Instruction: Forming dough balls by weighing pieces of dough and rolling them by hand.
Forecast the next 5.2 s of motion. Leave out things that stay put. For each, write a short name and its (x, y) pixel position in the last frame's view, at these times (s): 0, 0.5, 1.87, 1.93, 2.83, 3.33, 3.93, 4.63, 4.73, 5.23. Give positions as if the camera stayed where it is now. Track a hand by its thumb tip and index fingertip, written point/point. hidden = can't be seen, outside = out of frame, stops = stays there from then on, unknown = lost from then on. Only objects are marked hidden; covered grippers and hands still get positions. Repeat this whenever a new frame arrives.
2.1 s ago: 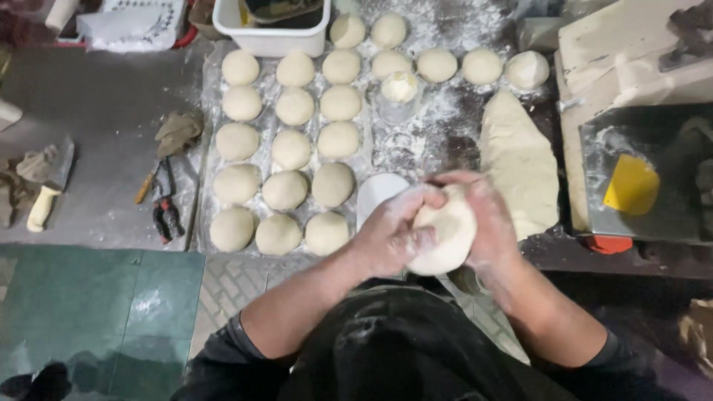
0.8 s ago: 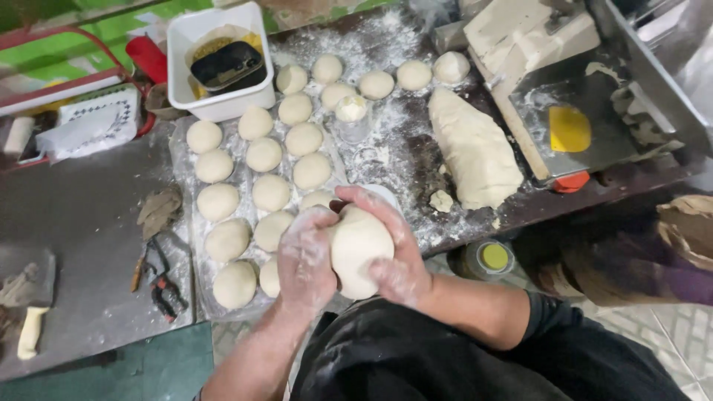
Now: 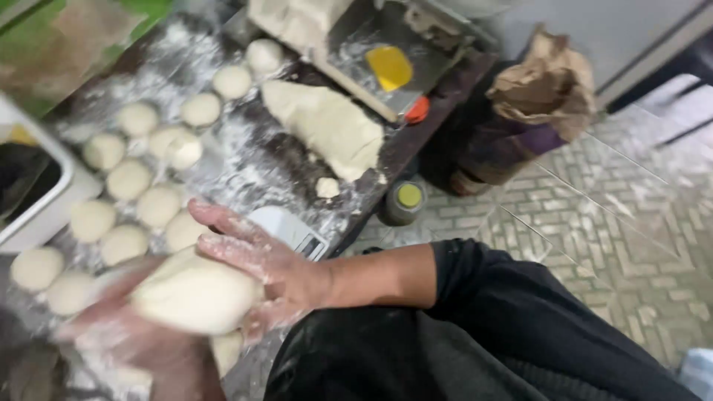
round dough ball: (198, 292) (230, 257) (198, 180) stops
small dough scrap: (326, 187) (326, 187) (326, 187) (326, 187) (326, 187) (326, 187) (326, 187) (326, 187) (326, 187) (309, 249)
left hand: (192, 297)/(206, 277) (194, 264)/(207, 258) unknown
right hand: (248, 325)/(207, 240) (252, 229)/(213, 220) unknown

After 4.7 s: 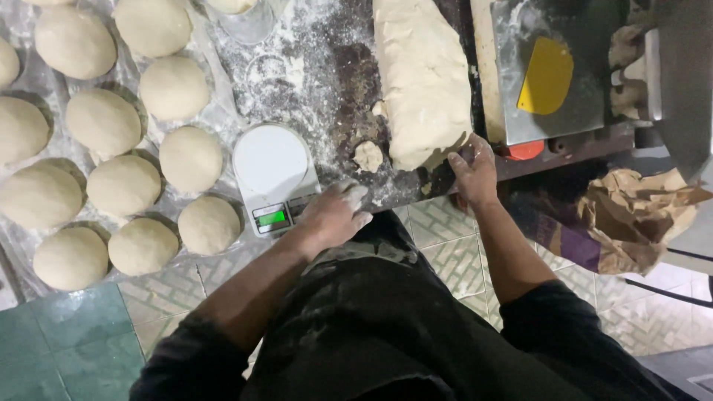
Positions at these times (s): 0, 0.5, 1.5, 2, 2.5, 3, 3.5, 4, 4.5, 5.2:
yellow plastic dough scraper: (546, 76) (546, 76) (510, 124) (421, 111) (422, 40) (422, 46) (417, 40) (435, 70) (431, 128) (440, 166)
left hand: (366, 217)/(360, 190) (361, 181)/(356, 162) (502, 155)/(468, 130) (403, 125)/(384, 117) (417, 49)/(394, 42) (417, 45)/(401, 42) (414, 58)/(404, 55) (420, 92)/(407, 96) (424, 129)/(409, 122) (428, 174)/(414, 175)
right hand: (451, 156)/(471, 135) (463, 166)/(478, 142) (496, 126)/(513, 104) (485, 129)/(494, 110) (482, 126)/(487, 110) (473, 136)/(483, 117) (487, 122)/(497, 101) (495, 121)/(505, 102) (498, 122)/(506, 108) (499, 121)/(507, 110)

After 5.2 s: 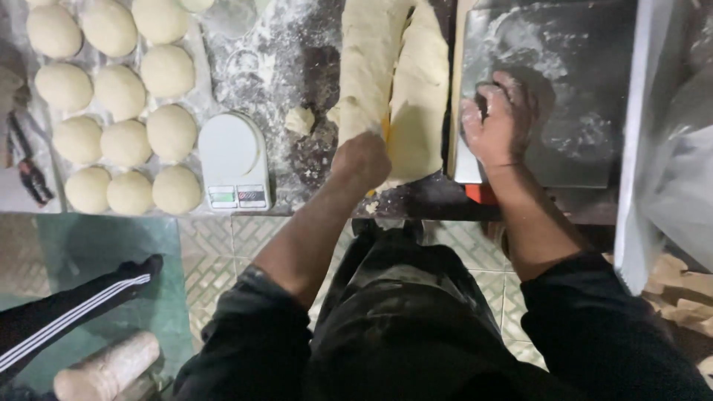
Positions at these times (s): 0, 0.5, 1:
yellow plastic dough scraper: (382, 145) (389, 145) outside
left hand: (382, 152)/(374, 152) (387, 166)/(382, 163) outside/(415, 11)

